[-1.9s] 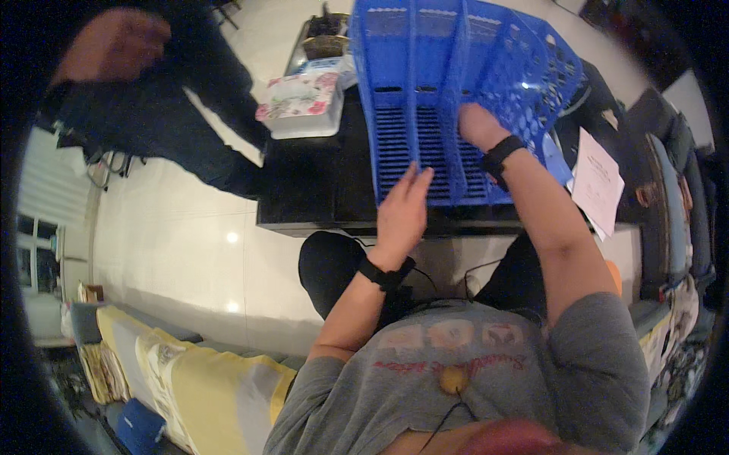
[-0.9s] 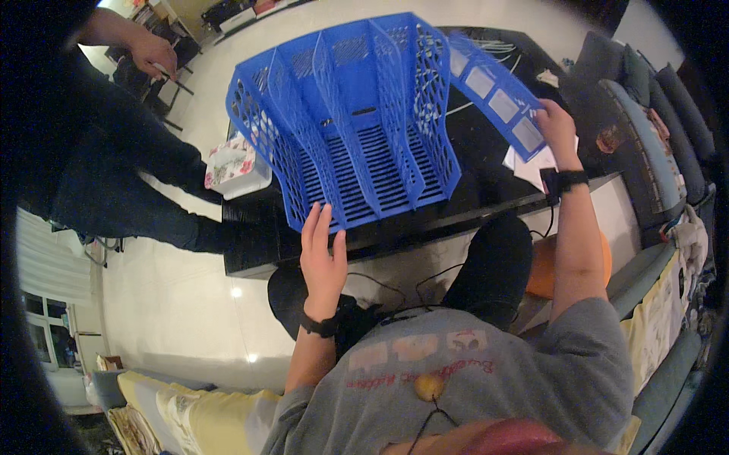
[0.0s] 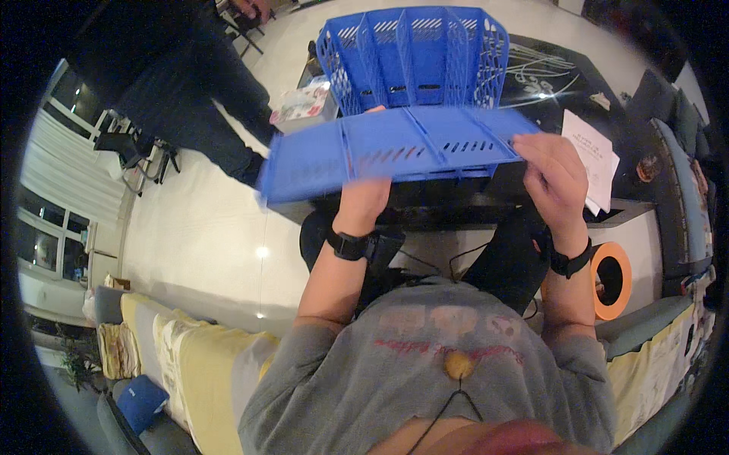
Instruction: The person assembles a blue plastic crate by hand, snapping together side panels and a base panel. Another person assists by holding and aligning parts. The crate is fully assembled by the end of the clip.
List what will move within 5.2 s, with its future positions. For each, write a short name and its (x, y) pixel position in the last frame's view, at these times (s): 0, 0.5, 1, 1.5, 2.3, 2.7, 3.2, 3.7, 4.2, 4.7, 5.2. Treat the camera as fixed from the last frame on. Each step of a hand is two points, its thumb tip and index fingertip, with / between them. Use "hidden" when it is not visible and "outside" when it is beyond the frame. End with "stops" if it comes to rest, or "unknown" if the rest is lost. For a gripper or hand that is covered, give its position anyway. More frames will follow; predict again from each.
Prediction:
blue plastic slotted front panel: (412, 142) (411, 168) (414, 179) (476, 212) (448, 231) (442, 228) (438, 233) (440, 230) (446, 231) (455, 227) (454, 240)
left hand: (376, 134)/(378, 106) (369, 147)/(379, 124) (378, 156)/(382, 130) (381, 217)/(362, 181) (357, 221)/(361, 214) (349, 205)/(348, 198) (333, 207)/(329, 190) (323, 202)/(323, 183) (324, 198)/(325, 179) (319, 193)/(321, 176) (325, 200)/(323, 183)
right hand: (532, 161)/(520, 145) (515, 167)/(502, 157) (507, 183)/(495, 176) (544, 212)/(541, 209) (542, 189)/(539, 174) (538, 178)/(534, 164) (544, 168)/(537, 164) (545, 166)/(538, 171) (549, 169)/(545, 170) (548, 169)/(543, 168) (523, 128)/(510, 125)

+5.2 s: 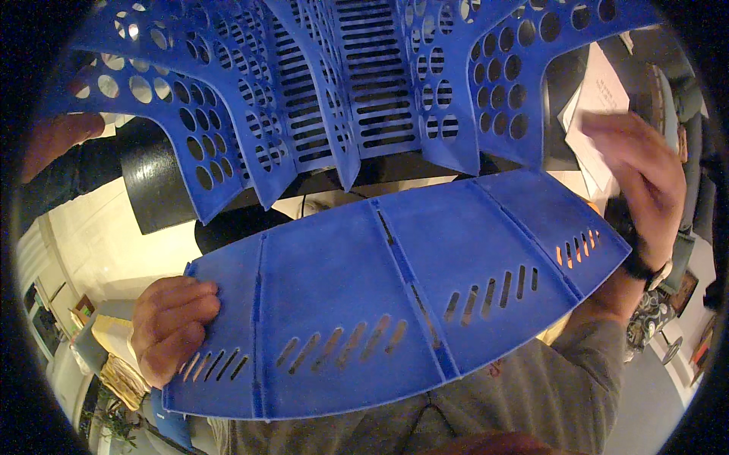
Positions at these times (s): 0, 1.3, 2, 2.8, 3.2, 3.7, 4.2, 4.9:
blue plastic slotted front panel: (412, 284) (401, 280) (411, 278) (514, 268) (519, 258) (472, 256) (445, 239) (438, 242)
left hand: (213, 354)/(190, 332) (223, 356)/(197, 336) (209, 366)/(194, 332) (318, 305)/(332, 312) (378, 437)/(377, 359) (308, 390)/(286, 360) (280, 374)/(281, 341) (321, 359)/(302, 322)
right hand: (599, 157)/(578, 135) (470, 158)/(445, 145) (480, 159)/(459, 144) (620, 220)/(610, 169) (602, 202)/(599, 167) (616, 281)/(577, 170) (599, 261)/(577, 176) (584, 211)/(579, 176)

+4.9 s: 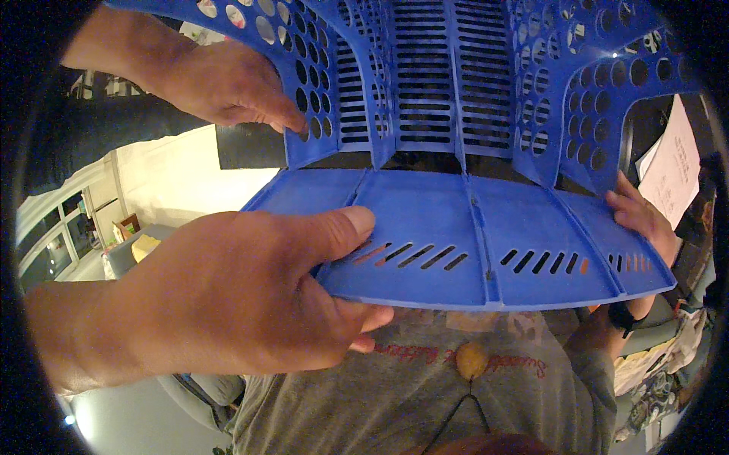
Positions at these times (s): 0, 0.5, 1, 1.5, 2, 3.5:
blue plastic slotted front panel: (482, 239) (477, 231) (482, 224) (490, 238) (499, 245) (503, 243)
left hand: (356, 282)/(351, 255) (373, 267)/(368, 244) (361, 261)/(357, 238) (349, 263)/(347, 245) (352, 265)/(349, 247) (364, 220)/(392, 235)
right hand: (614, 248)/(618, 215) (613, 230)/(617, 214) (614, 227)/(618, 213) (614, 253)/(620, 219) (617, 249)/(619, 212) (533, 303)/(548, 269)

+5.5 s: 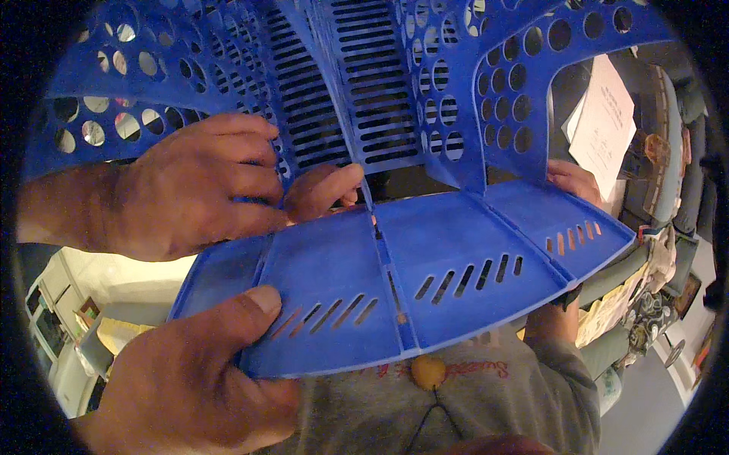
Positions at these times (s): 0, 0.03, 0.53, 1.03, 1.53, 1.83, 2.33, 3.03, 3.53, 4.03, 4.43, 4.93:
blue plastic slotted front panel: (391, 276) (389, 277) (371, 287) (419, 261) (393, 264) (367, 275) (348, 251) (364, 278) (370, 277) (366, 282) (378, 278) (342, 302)
left hand: (257, 365)/(258, 329) (254, 385)/(248, 342) (255, 390)/(234, 350) (272, 386)/(255, 345) (247, 386)/(238, 348) (244, 384)/(238, 347) (384, 328)/(394, 277) (449, 290)/(482, 277) (468, 285)/(496, 278) (472, 288)/(503, 284) (482, 291)/(510, 286) (464, 313)/(495, 314)
right hand: (544, 197)/(549, 175) (544, 197)/(548, 177) (550, 215)/(551, 198) (556, 184)/(548, 173) (558, 209)/(535, 157) (547, 216)/(556, 194) (535, 215)/(552, 194) (501, 157)/(472, 144) (484, 178)/(493, 165) (480, 172)/(486, 162) (482, 166)/(488, 157) (476, 169)/(473, 162)

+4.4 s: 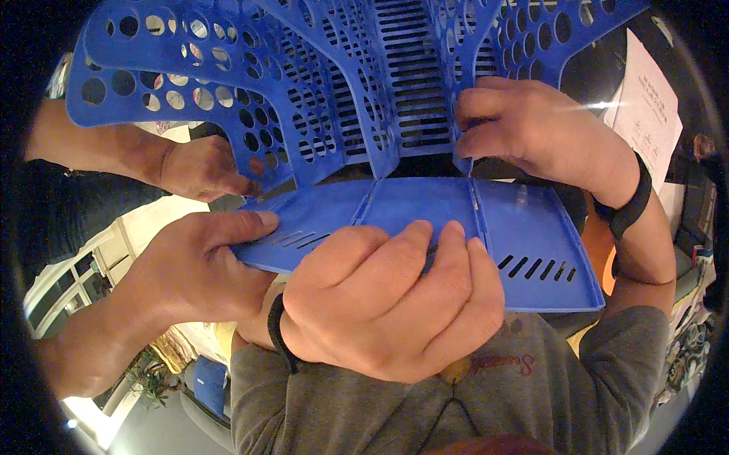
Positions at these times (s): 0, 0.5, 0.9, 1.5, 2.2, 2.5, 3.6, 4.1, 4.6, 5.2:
blue plastic slotted front panel: (359, 230) (328, 244) (307, 248) (321, 244) (308, 230) (312, 233) (339, 279) (339, 286) (338, 309) (346, 316)
left hand: (459, 259)/(479, 252) (438, 277)/(456, 275) (420, 285)/(428, 284) (432, 281)/(441, 266) (423, 252)/(437, 221) (424, 253)/(434, 228) (526, 315)/(537, 306) (528, 312)/(537, 305) (531, 331)/(540, 321) (548, 336)/(550, 332)
right hand: (491, 154)/(496, 145) (484, 156)/(480, 150) (472, 159)/(471, 152) (468, 161)/(461, 155) (463, 170)/(464, 157) (459, 166)/(441, 156) (556, 208)/(547, 192) (553, 212)/(550, 194) (557, 204)/(552, 188) (558, 210)/(554, 192)

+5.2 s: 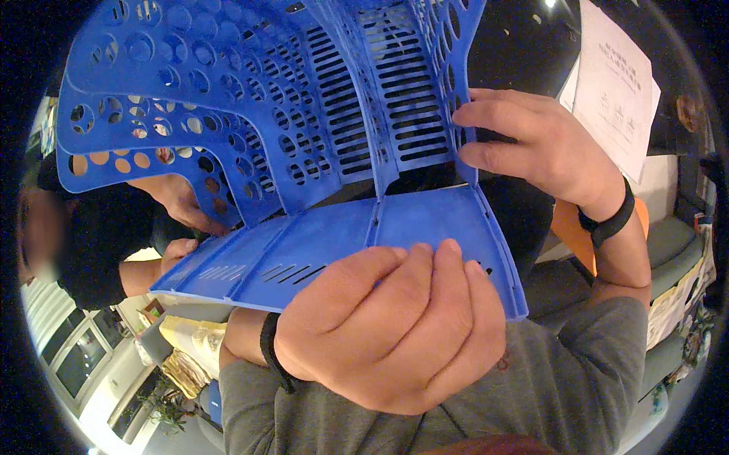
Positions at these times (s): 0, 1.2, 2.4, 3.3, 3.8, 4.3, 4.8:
blue plastic slotted front panel: (260, 257) (279, 264) (265, 261) (276, 257) stops
left hand: (471, 279)/(470, 275) (453, 303)/(458, 261) (470, 284)/(470, 280) (481, 274)/(484, 259) (490, 276)/(490, 250) (477, 277)/(476, 271) (491, 279)/(497, 255)
right hand: (491, 167)/(480, 150) (479, 160)/(469, 149) (493, 166)/(480, 152) (497, 169)/(476, 150) (624, 274)/(645, 213) (495, 156)/(483, 148) (482, 197)/(479, 178)

